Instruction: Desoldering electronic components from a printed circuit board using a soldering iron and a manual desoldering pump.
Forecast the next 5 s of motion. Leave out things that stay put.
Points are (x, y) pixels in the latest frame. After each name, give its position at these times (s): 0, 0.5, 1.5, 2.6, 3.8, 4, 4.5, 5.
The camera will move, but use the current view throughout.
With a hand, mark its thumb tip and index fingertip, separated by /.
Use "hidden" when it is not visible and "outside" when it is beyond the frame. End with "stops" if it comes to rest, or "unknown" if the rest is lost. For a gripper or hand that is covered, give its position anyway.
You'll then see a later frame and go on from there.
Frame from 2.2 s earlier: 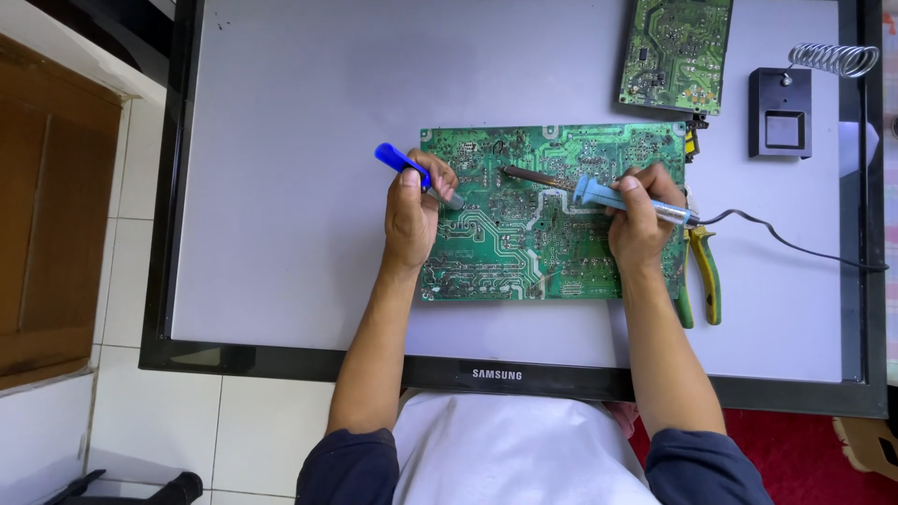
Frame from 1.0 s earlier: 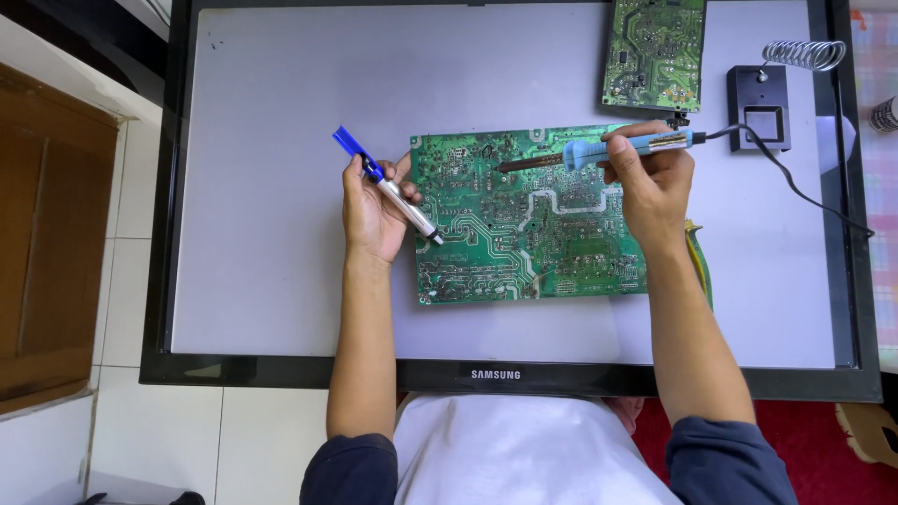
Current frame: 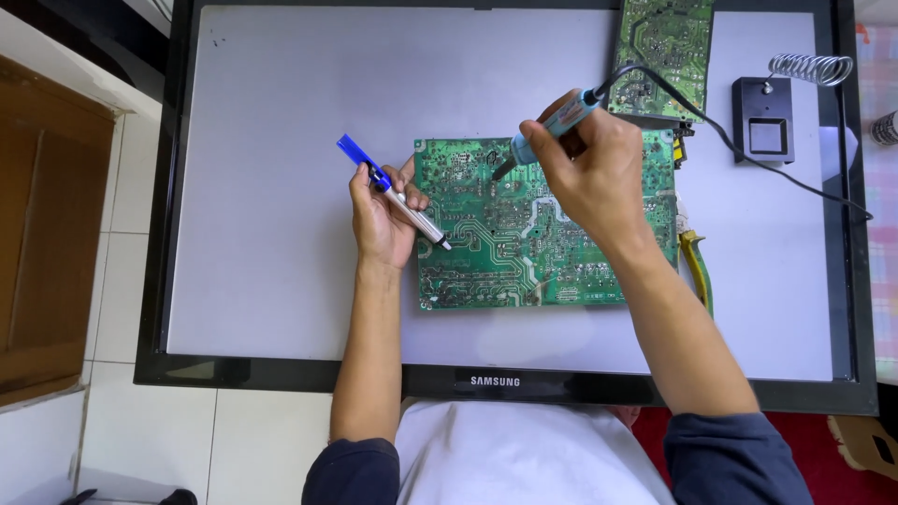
light blue soldering iron: (533, 143) (584, 149) (495, 92) (544, 158) (597, 192) (596, 192) (607, 200) (592, 189)
blue and silver desoldering pump: (391, 192) (392, 194) (391, 195) (390, 196) (482, 130) (483, 139) (388, 153) (375, 183)
left hand: (365, 165)/(393, 190) (365, 164)/(393, 190) (363, 167)/(391, 192) (361, 168)/(390, 193) (501, 133)/(504, 135) (504, 142)/(506, 143) (336, 144)/(394, 144) (336, 167)/(380, 190)
right hand: (524, 126)/(552, 154) (605, 119)/(603, 135) (483, 96)/(508, 105) (546, 150)/(550, 159) (621, 183)/(616, 183) (622, 184)/(617, 186) (641, 190)/(633, 192) (622, 178)/(614, 178)

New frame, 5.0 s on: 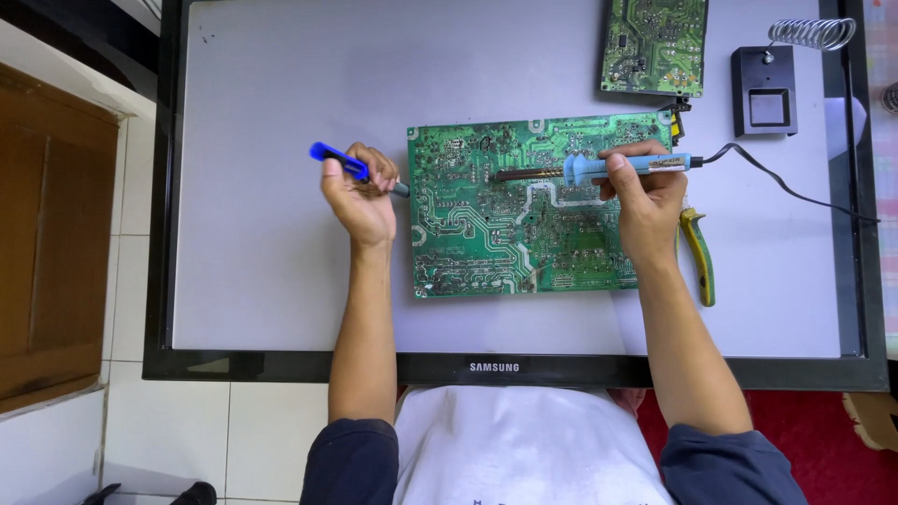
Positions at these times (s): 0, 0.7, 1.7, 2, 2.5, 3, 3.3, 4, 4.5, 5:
light blue soldering iron: (584, 168) (577, 161) (587, 182) (584, 188) (580, 193) (551, 225) (548, 232) (600, 179) (588, 190) (550, 204)
blue and silver desoldering pump: (363, 171) (368, 172) (383, 173) stops
left hand: (323, 157)/(370, 178) (402, 159)/(378, 151) (419, 172)/(404, 152) stops
right hand: (614, 155)/(605, 156) (603, 146)/(596, 147) (617, 179)/(614, 176) (616, 204)/(606, 191) (611, 223)/(607, 212) (576, 259)/(566, 272) (571, 267)/(566, 283) (631, 174)/(621, 169) (614, 187)/(617, 185) (555, 215)/(566, 215)

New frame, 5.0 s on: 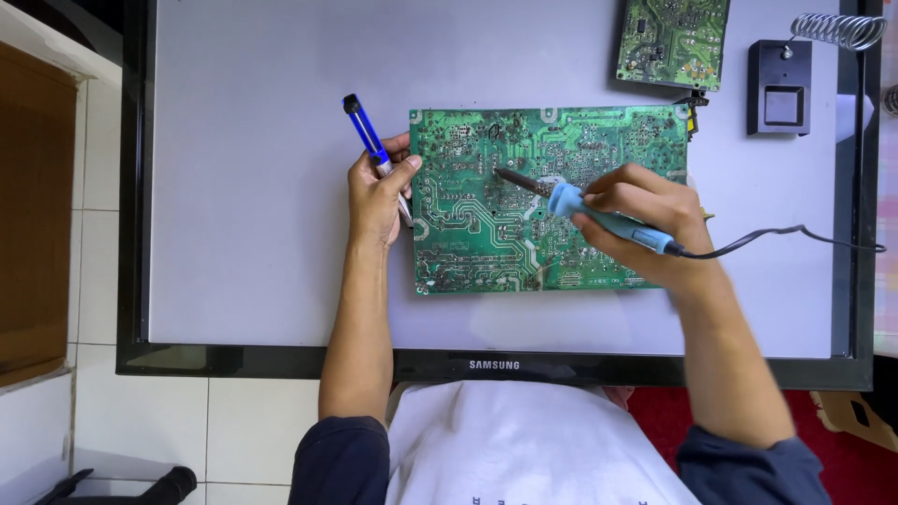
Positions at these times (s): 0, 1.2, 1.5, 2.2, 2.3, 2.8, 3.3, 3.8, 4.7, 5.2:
light blue soldering iron: (571, 202) (597, 119) (531, 72) (489, 71) (488, 71) (475, 77) (461, 94) (435, 103) (552, 131) (584, 123)
right hand: (575, 214)/(587, 215) (617, 63)/(628, 95) outside (487, 11)/outside (484, 13)/outside (464, 11)/outside (432, 57)/(468, 58) (426, 99)/(449, 108) (554, 90)/(573, 126) (609, 65)/(620, 107)

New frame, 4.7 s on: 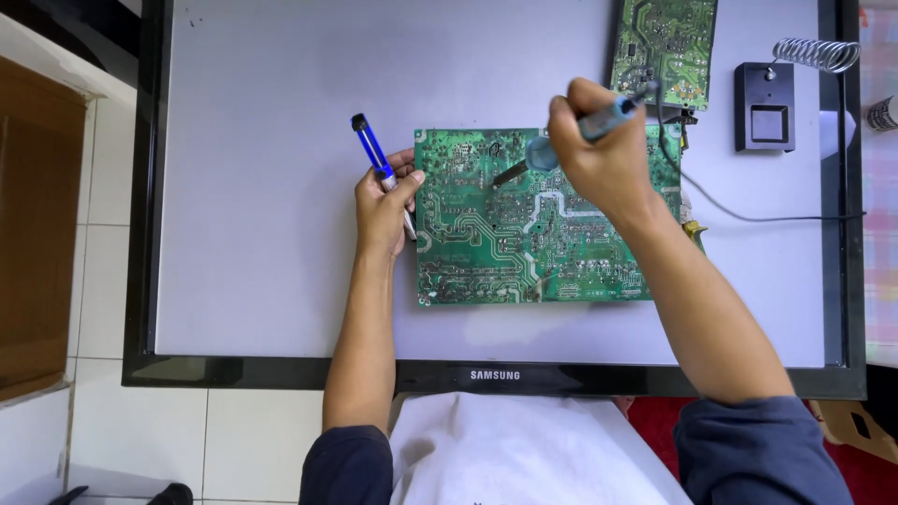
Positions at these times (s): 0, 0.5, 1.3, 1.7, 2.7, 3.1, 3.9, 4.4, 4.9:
light blue soldering iron: (550, 149) (580, 141) (508, 111) (470, 115) (593, 215) (594, 212) (595, 212) (596, 211) (608, 211)
blue and silver desoldering pump: (386, 175) (386, 174) (387, 177) (387, 177) (385, 177) (346, 180) (443, 115) (472, 143) (480, 151)
left hand: (422, 175)/(414, 155) (422, 174)/(414, 152) (422, 174)/(413, 153) (422, 176)/(415, 153) (424, 174)/(412, 154) (358, 152)/(356, 148) (470, 113)/(466, 98) (433, 115)/(485, 149) (463, 120)/(495, 161)
right hand: (551, 110)/(570, 144) (603, 87)/(614, 126) (521, 50)/(533, 81) (460, 80)/(476, 102) (633, 195)/(628, 229) (633, 191)/(626, 222) (634, 193)/(629, 223) (635, 192)/(625, 218) (651, 199)/(636, 221)

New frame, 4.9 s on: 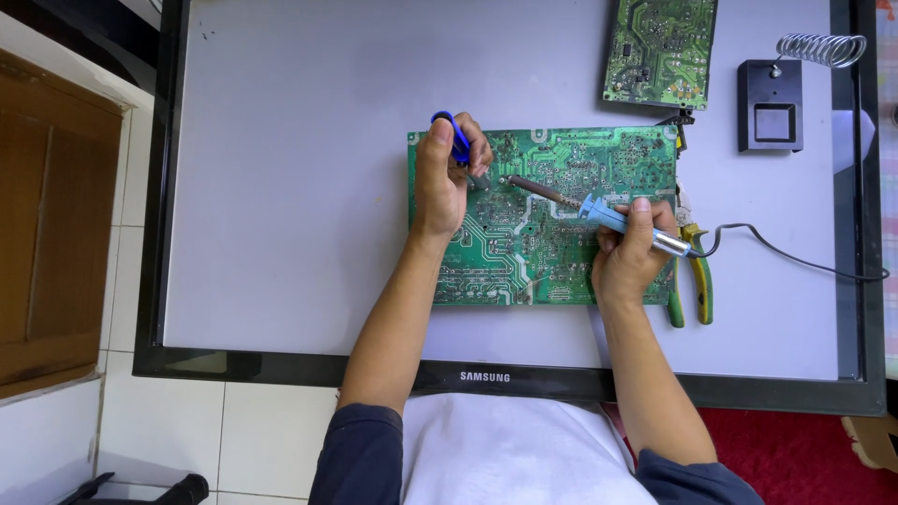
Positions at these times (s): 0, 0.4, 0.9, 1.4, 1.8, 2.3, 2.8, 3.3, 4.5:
light blue soldering iron: (599, 212) (602, 213) (600, 212) (597, 212) (598, 214) (590, 212) (587, 212) (581, 215) (554, 253)
blue and silver desoldering pump: (460, 151) (476, 139) (441, 148) (461, 149) (492, 153) (399, 186) (438, 205) (366, 174) (392, 176)
left hand: (441, 121)/(477, 161) (478, 139)/(508, 140) (419, 122)/(459, 128) (453, 129)/(485, 141) (515, 162)/(519, 151) (364, 171)/(409, 177) (433, 204)/(462, 223) (335, 156)/(352, 151) (357, 157)/(378, 153)
right hand: (643, 200)/(628, 222) (646, 200)/(630, 219) (650, 198)/(631, 216) (646, 200)/(630, 218) (648, 201)/(632, 219) (641, 194)/(622, 214) (640, 197)/(620, 215) (611, 199)/(612, 220) (559, 266)/(566, 274)

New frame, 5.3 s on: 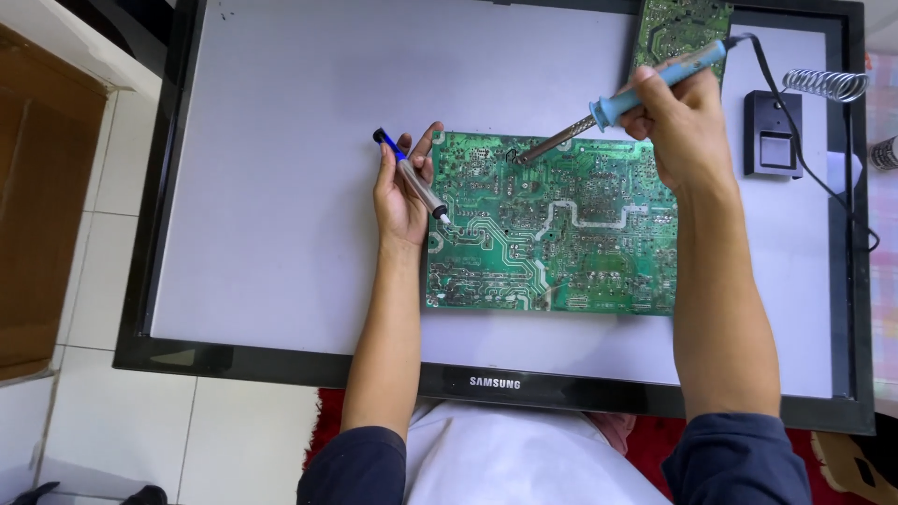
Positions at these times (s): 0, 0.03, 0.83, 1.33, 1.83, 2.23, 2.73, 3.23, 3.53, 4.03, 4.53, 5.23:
light blue soldering iron: (610, 109) (606, 110) (587, 114) (527, 103) (520, 130) (566, 136) (607, 168) (583, 166) (580, 173) (579, 177) (594, 180) (614, 210)
right hand: (639, 71)/(640, 89) (632, 72)/(645, 79) (599, 69)/(620, 75) (507, 75)/(532, 60) (511, 123)/(517, 109) (565, 117)/(585, 106) (634, 150)/(652, 147) (599, 153)/(616, 150) (598, 156)/(613, 154) (594, 168)/(607, 160) (616, 179)/(639, 167) (637, 216)/(651, 209)

